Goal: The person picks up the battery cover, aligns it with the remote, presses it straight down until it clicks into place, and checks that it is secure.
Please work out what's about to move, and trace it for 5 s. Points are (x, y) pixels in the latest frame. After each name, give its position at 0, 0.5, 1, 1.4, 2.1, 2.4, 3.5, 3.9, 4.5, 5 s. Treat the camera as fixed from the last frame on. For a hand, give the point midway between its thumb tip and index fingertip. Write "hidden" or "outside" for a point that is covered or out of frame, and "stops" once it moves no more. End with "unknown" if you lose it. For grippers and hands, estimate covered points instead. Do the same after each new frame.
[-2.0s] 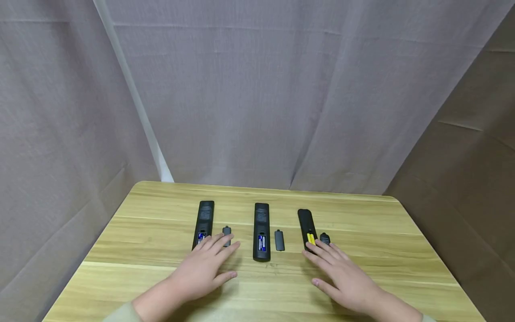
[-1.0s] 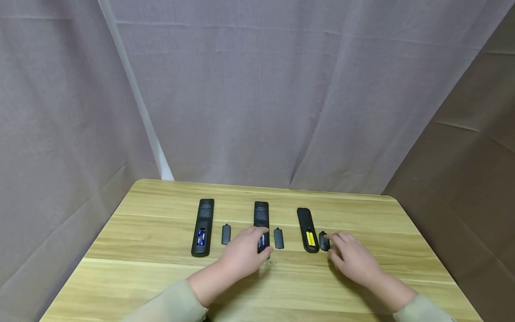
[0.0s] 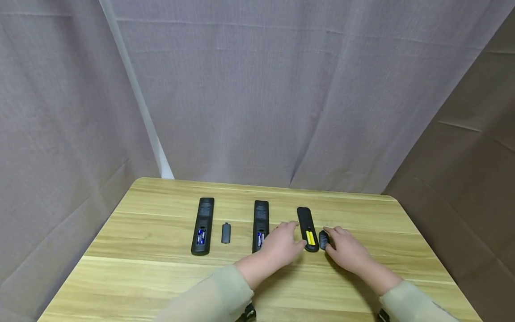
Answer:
left hand: (310, 231) (317, 228) (319, 225) (320, 222) (320, 223) (322, 224) (310, 214) (313, 223) (312, 214) (309, 209)

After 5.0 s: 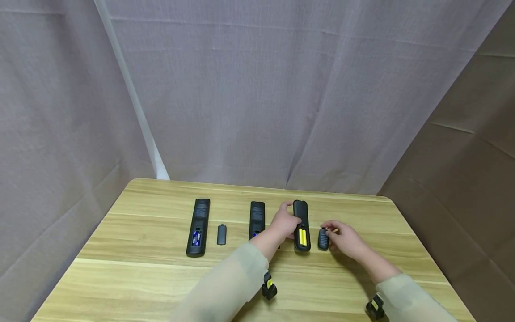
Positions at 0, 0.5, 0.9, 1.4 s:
ribbed black battery cover: (323, 239) (321, 236) (318, 235) (311, 235)
right hand: (331, 229) (330, 226) (326, 225) (319, 225)

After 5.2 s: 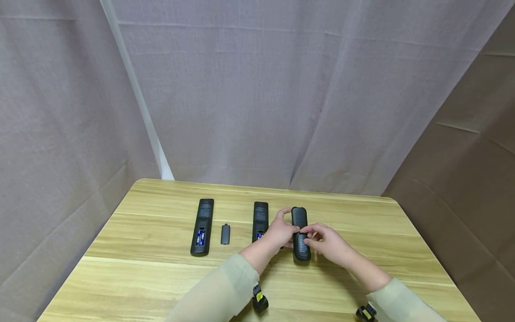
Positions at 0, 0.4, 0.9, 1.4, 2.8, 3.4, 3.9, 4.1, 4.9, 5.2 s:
right hand: (310, 235) (310, 236) (310, 236) (310, 236) (315, 227) stops

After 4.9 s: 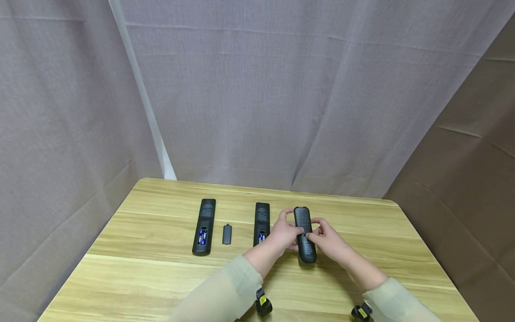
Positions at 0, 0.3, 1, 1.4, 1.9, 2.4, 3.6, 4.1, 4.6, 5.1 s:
right hand: (316, 227) (317, 227) (317, 227) (317, 226) (314, 232) (312, 237) stops

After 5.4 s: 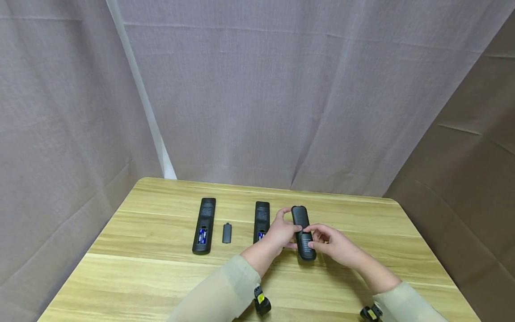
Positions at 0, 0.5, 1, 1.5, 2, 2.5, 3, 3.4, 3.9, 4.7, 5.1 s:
right hand: (315, 236) (314, 237) (314, 234) (318, 225) (317, 225) (317, 225) (318, 226) (318, 227) (323, 231) (335, 239) (336, 239)

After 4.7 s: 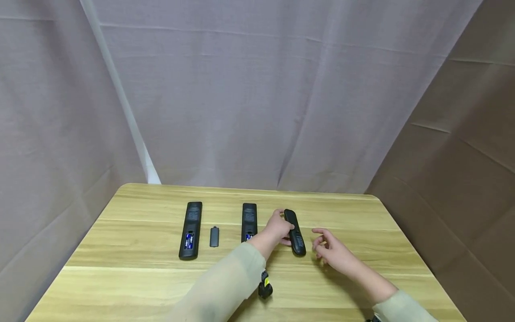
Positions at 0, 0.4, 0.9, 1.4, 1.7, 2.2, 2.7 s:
left hand: (297, 217) (298, 216) (299, 216) (298, 216) (293, 218) (277, 222) (268, 223)
right hand: (321, 236) (322, 237) (321, 237) (317, 237) (314, 236) (309, 235) (305, 235)

